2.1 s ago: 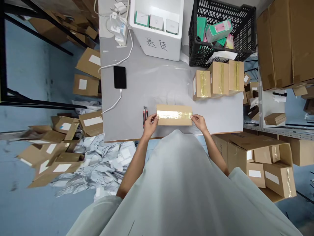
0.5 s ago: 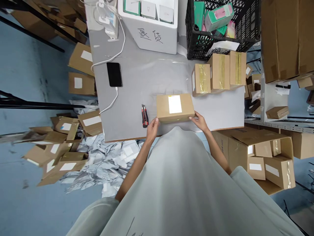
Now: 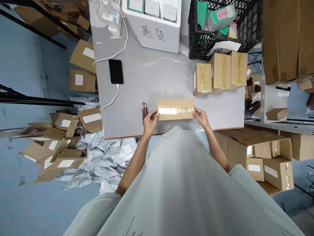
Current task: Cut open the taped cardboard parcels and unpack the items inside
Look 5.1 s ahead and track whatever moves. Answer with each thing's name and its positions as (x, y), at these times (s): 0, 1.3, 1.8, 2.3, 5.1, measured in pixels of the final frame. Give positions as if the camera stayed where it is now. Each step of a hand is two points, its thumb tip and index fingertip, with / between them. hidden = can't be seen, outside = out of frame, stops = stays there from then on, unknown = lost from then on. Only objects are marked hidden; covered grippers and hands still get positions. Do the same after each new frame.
taped cardboard parcel with white label: (176, 109) (178, 111) (181, 119) (183, 108) (182, 114)
small taped cardboard parcel: (203, 79) (203, 79) (203, 79) (203, 79) (187, 66)
left hand: (159, 112)/(158, 111) (169, 112)/(167, 108) (166, 108)/(169, 111) (167, 116)/(164, 111) (193, 80)/(185, 74)
right hand: (191, 111)/(191, 109) (189, 113)/(186, 107) (196, 126)/(192, 116) unknown

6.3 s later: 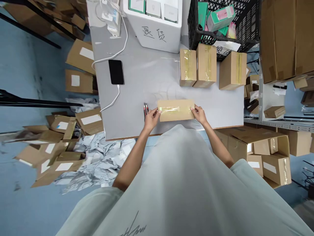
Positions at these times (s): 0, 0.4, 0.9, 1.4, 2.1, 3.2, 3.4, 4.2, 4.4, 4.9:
red and black utility knife: (146, 113) (146, 113) (146, 113) (156, 114) (172, 110) (168, 109) (166, 108) (182, 107) (198, 106) (202, 106)
left hand: (161, 110)/(160, 109) (160, 108)/(160, 106) (150, 118)/(145, 115) (157, 119)/(155, 115) (160, 116)/(162, 106) (161, 116)/(162, 105) (162, 115)/(162, 105) (167, 112)/(160, 105) stops
right hand: (191, 107)/(191, 105) (191, 105)/(192, 103) (187, 110)/(190, 104) (156, 118)/(159, 113) (170, 113)/(174, 111) (167, 110)/(170, 109) (163, 108)/(167, 108) (184, 107)/(183, 108) (200, 106)/(198, 107) (203, 107)/(200, 106)

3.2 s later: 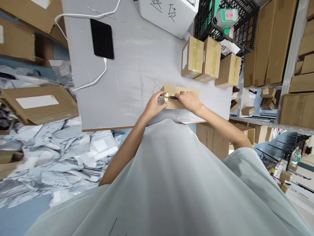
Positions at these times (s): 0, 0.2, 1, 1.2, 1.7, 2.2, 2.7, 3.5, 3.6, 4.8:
taped cardboard parcel with white label: (180, 98) (180, 97) (185, 97) (185, 98) (184, 98) (190, 98) (203, 98) (182, 99) stops
red and black utility knife: (176, 98) (174, 96) (190, 97) (204, 98) (204, 100) (203, 102) (211, 107) (187, 107) (183, 109) (172, 109)
left hand: (165, 104)/(166, 93) (167, 104)/(166, 93) (172, 101)/(163, 93) (172, 101)/(162, 93) (168, 102)/(162, 93) (192, 111)/(194, 90) (194, 112)/(196, 86) (168, 97)/(163, 90) (167, 95)/(164, 91) (166, 95)/(165, 92)
right hand: (176, 98)/(177, 98) (173, 96)/(174, 97) (191, 98)/(188, 99) (204, 99)/(200, 100) (204, 101)/(200, 100) (200, 103)/(198, 102) (210, 106)/(205, 110) (184, 109)/(181, 110) (181, 111)/(179, 107) (176, 117)/(175, 107)

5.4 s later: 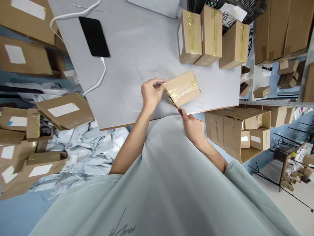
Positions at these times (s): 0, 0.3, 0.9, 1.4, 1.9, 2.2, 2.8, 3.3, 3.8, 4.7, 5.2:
taped cardboard parcel with white label: (183, 89) (182, 88) (182, 89) (182, 88) (181, 88) (183, 91) (184, 90) (190, 88) (200, 89) stops
red and black utility knife: (181, 112) (188, 108) (203, 95) (197, 94) (198, 92) (201, 105) (211, 105) (213, 95) (216, 88) (194, 90) (194, 90)
left hand: (165, 84)/(165, 81) (165, 83)/(164, 81) (189, 89)/(190, 83) (193, 91)/(194, 83) (194, 91)/(194, 82) (196, 94)/(197, 87) (196, 106)/(196, 89) (199, 101)/(204, 74) (193, 104)/(182, 80) (194, 94)/(183, 82) (192, 103)/(180, 79)
right hand: (186, 119)/(183, 109) (191, 112)/(191, 103) (201, 96)/(198, 97) (199, 97)/(198, 91) (200, 96)/(198, 97) (202, 108)/(200, 108) (211, 106)/(207, 107) (215, 95)/(209, 97) (217, 90)/(211, 91) (197, 91)/(195, 91) (197, 90)/(196, 90)

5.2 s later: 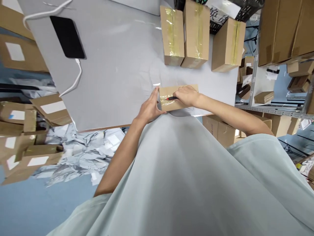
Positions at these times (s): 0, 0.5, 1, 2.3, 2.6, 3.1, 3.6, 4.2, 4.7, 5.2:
red and black utility knife: (173, 98) (206, 95) (203, 100) (198, 104) (186, 107) (176, 109) (172, 104) (175, 112) (195, 116) (204, 95)
left hand: (170, 113)/(159, 86) (170, 112)/(159, 85) (164, 113)/(154, 86) (180, 115)/(166, 83) (171, 94)/(167, 83) (171, 92)/(168, 88) (170, 91)/(170, 88) (171, 91)/(171, 87) (170, 96)/(168, 89) (163, 95)/(163, 89)
right hand: (175, 99)/(177, 98) (204, 97)/(206, 96) (206, 100)/(204, 99) (198, 106)/(194, 103) (184, 109)/(183, 105) (176, 112)/(176, 103) (170, 108)/(175, 101) (176, 118)/(178, 111) (193, 120)/(197, 112) (200, 95)/(200, 104)

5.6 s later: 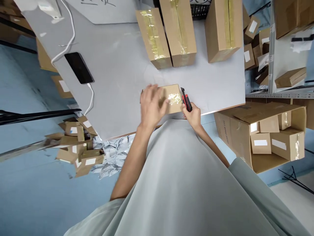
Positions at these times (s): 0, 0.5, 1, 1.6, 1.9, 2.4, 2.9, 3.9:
red and black utility knife: (186, 100) (186, 105) (186, 107) (184, 107) (184, 107) (184, 106) (183, 105) (201, 106)
left hand: (169, 100)/(164, 87) (180, 101)/(177, 90) (181, 102)/(179, 90) (180, 102)/(180, 90) (180, 103)/(181, 91) (178, 103)/(181, 92) (175, 103)/(181, 95) (175, 101)/(177, 92)
right hand: (182, 103)/(184, 108) (185, 108)/(186, 103) (185, 110)/(187, 104) (183, 112)/(188, 105) (181, 112)/(189, 105) (181, 112)/(189, 103) (181, 111)/(190, 102) (199, 108)/(199, 110)

